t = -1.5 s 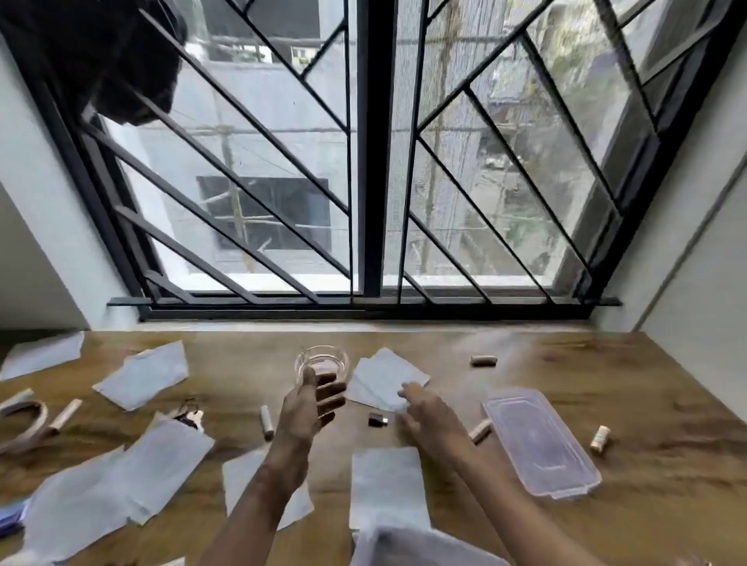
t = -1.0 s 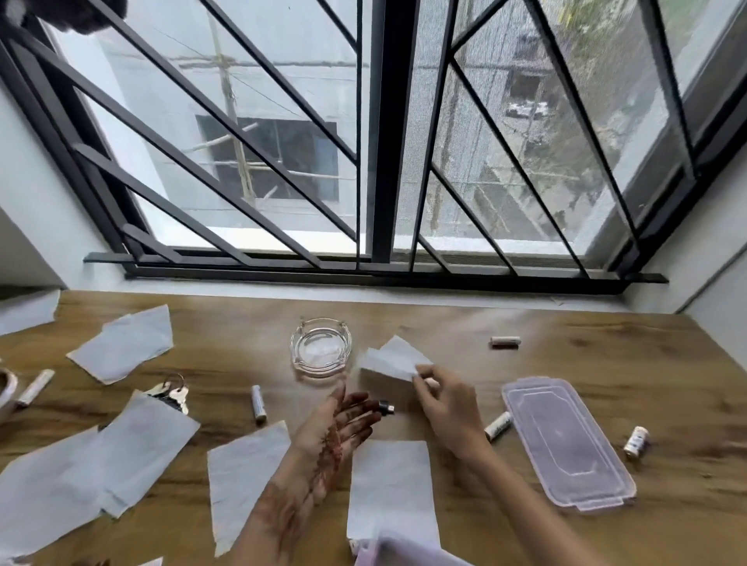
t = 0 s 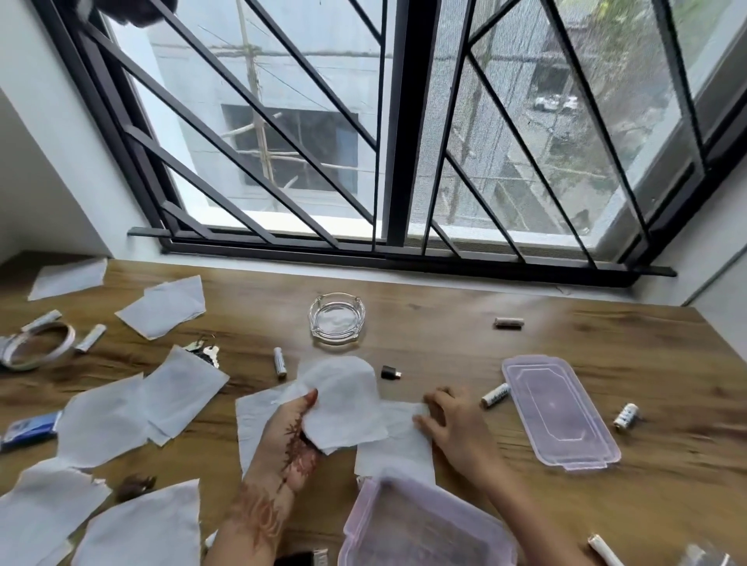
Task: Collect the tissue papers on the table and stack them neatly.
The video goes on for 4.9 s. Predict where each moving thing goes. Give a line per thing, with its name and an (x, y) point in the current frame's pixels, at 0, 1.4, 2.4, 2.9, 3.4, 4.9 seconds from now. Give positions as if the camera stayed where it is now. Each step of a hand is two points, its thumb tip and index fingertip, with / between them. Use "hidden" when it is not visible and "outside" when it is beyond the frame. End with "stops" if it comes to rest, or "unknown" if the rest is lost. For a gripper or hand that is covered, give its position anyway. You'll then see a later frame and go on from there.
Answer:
stack of white tissues: (342, 403) (300, 422) (204, 481) (151, 522) outside (38, 461)
white tissue: (399, 446) (301, 427) hidden hidden hidden hidden
white tissue: (259, 420) hidden (269, 394) (186, 476) outside hidden
white tissue: (182, 390) (182, 390) (182, 390) (182, 390) (182, 390) (29, 433)
white tissue: (103, 421) (103, 421) (103, 421) (103, 421) (103, 421) (32, 433)
left hand: (325, 389)/(339, 383) (282, 414)/(300, 412) (176, 480)/(196, 469) unknown
right hand: (417, 410)/(423, 395) (325, 353)/(318, 360) (283, 380)/(282, 365) unknown

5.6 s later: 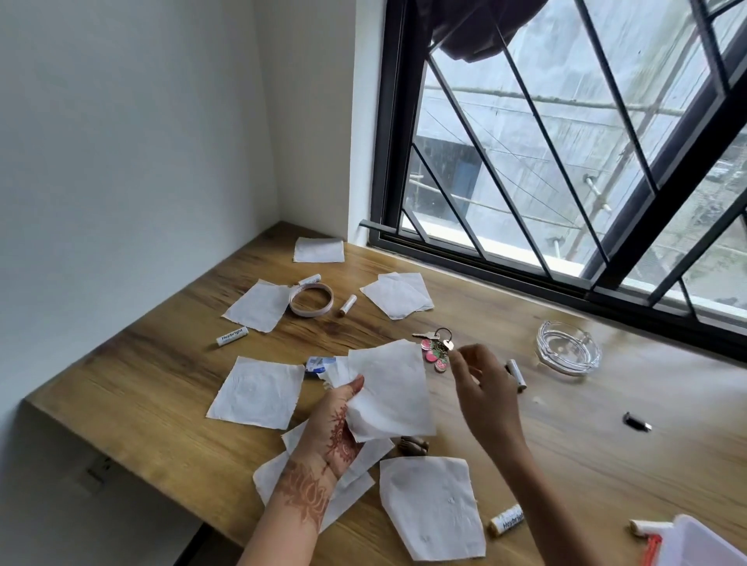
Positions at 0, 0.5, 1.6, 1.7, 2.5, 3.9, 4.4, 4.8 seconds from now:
stack of white tissues: (385, 389) (371, 395) (389, 379) (371, 390) (394, 411) (344, 362) (352, 365) (329, 376)
white tissue: (432, 506) (432, 506) (396, 384) (376, 398) (401, 414) hidden hidden hidden
left hand: (372, 375)/(378, 371) (355, 386)/(358, 374) (361, 363)/(400, 386) (373, 381)/(394, 384) (383, 395)/(391, 388) (326, 347)/(339, 347) (333, 350)/(349, 348) unknown
right hand: (448, 352)/(446, 358) (432, 474)/(455, 459) (360, 396)/(363, 390) (382, 374)/(381, 363) (445, 329)/(441, 332) (418, 295)/(433, 309) (428, 286)/(428, 289) (379, 328)/(383, 322)

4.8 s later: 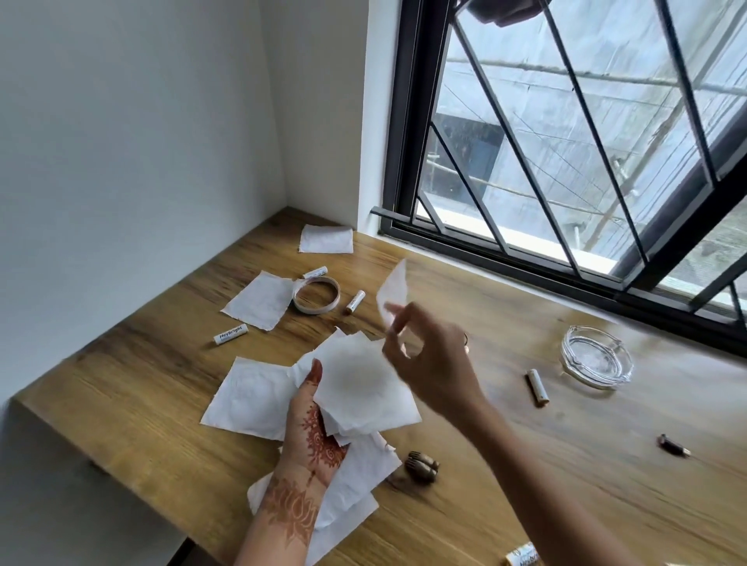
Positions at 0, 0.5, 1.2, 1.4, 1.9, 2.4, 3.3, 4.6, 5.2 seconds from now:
stack of white tissues: (331, 387) (295, 405) (229, 461) (233, 462) (245, 453) (257, 445) (226, 463) (172, 482) (167, 461)
white tissue: (393, 294) (303, 410) hidden hidden hidden hidden hidden hidden hidden
white tissue: (360, 473) (360, 473) (341, 454) (346, 431) (298, 362) (270, 440) hidden hidden hidden
white tissue: (333, 522) (333, 522) (333, 522) (333, 522) (333, 522) (333, 522) (313, 363) (179, 484) hidden
white tissue: (250, 398) (250, 398) (250, 398) (250, 398) (250, 398) (250, 398) (250, 398) (262, 384) (192, 377)
right hand: (387, 338)/(392, 333) (330, 389)/(332, 383) (369, 444)/(368, 428) (370, 426)/(377, 404) (296, 416)/(285, 406) (326, 464)/(302, 446) (347, 360)/(347, 366) (284, 380)/(293, 369) (186, 426)/(185, 416)

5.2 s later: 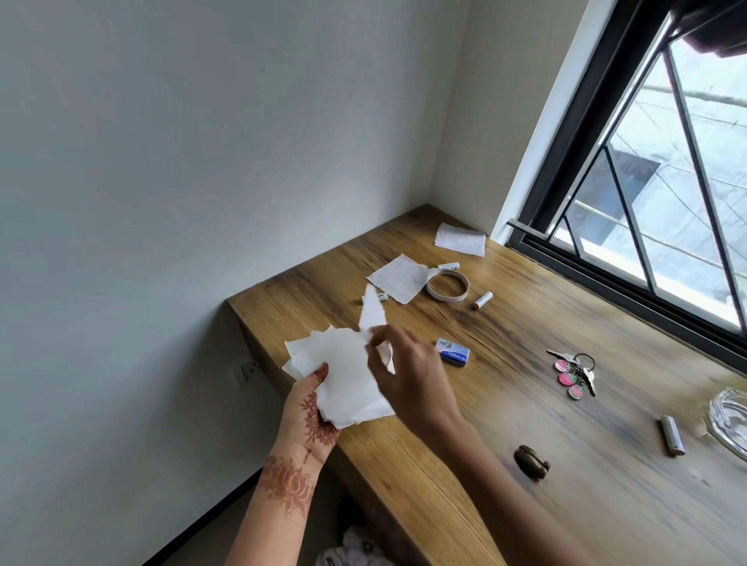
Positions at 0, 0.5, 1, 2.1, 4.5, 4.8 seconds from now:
stack of white tissues: (336, 373) (356, 314) (339, 287) (370, 279) (678, 491) outside
white tissue: (400, 278) (400, 278) (400, 278) (379, 296) hidden hidden
left hand: (335, 360)/(346, 353) (342, 315)/(360, 326) (325, 275)/(333, 275) (363, 265)/(362, 267) (669, 471)/(706, 484) outside
right hand: (367, 348)/(367, 341) (330, 328)/(333, 315) (405, 300)/(407, 297) (415, 274)/(399, 261) outside outside

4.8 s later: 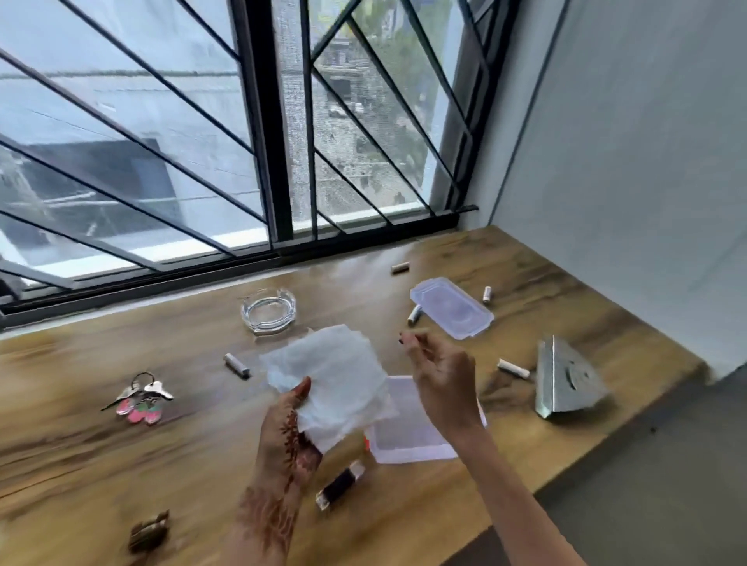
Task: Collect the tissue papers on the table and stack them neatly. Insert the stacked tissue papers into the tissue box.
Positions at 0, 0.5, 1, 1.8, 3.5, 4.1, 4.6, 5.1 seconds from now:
stack of white tissues: (331, 382) (463, 332) (489, 333) (493, 305) hidden hidden (555, 305) (553, 307)
metal tissue holder: (567, 378) (563, 376) (573, 366) (567, 313) (609, 276) stops
left hand: (318, 376)/(331, 371) (452, 329)/(461, 324) (475, 329)/(480, 322) (478, 301)/(487, 296) unknown
right hand: (407, 335)/(399, 338) (571, 365)/(606, 355) (577, 344)/(585, 345) (540, 279)/(549, 274) unknown

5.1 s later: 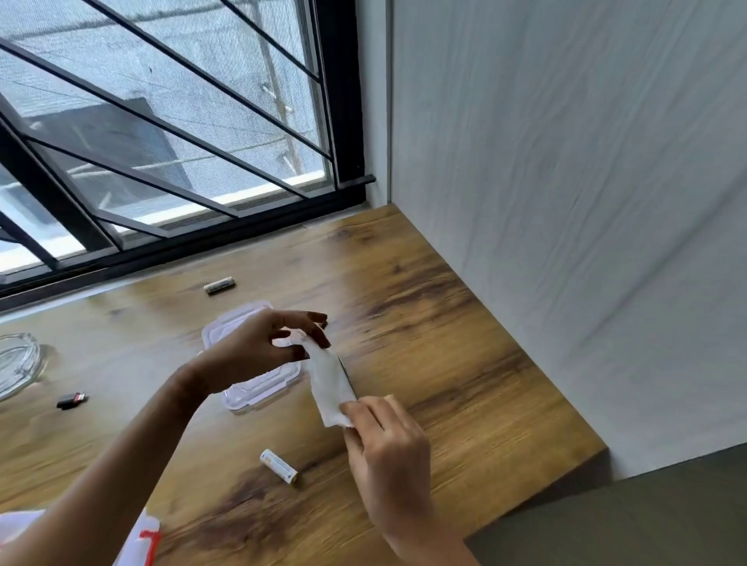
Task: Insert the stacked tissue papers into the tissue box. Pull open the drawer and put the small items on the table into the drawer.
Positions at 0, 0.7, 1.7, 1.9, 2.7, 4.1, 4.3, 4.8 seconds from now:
stack of white tissues: (327, 382) (334, 382) (379, 209) (394, 191) (405, 201) (398, 209) stops
metal tissue holder: (345, 383) (342, 404) (381, 230) (395, 202) (403, 209) (395, 232) stops
left hand: (311, 353)/(333, 346) (308, 364)/(295, 317) (373, 250)/(396, 219) (395, 230)/(413, 210) (406, 238)/(420, 209) (190, 439)/(179, 368) outside outside
right hand: (346, 437)/(340, 414) (325, 426)/(362, 378) (375, 246)/(389, 236) (395, 221)/(403, 216) (408, 234)/(414, 225) (194, 398)/(210, 345) (69, 560)/(81, 498) outside

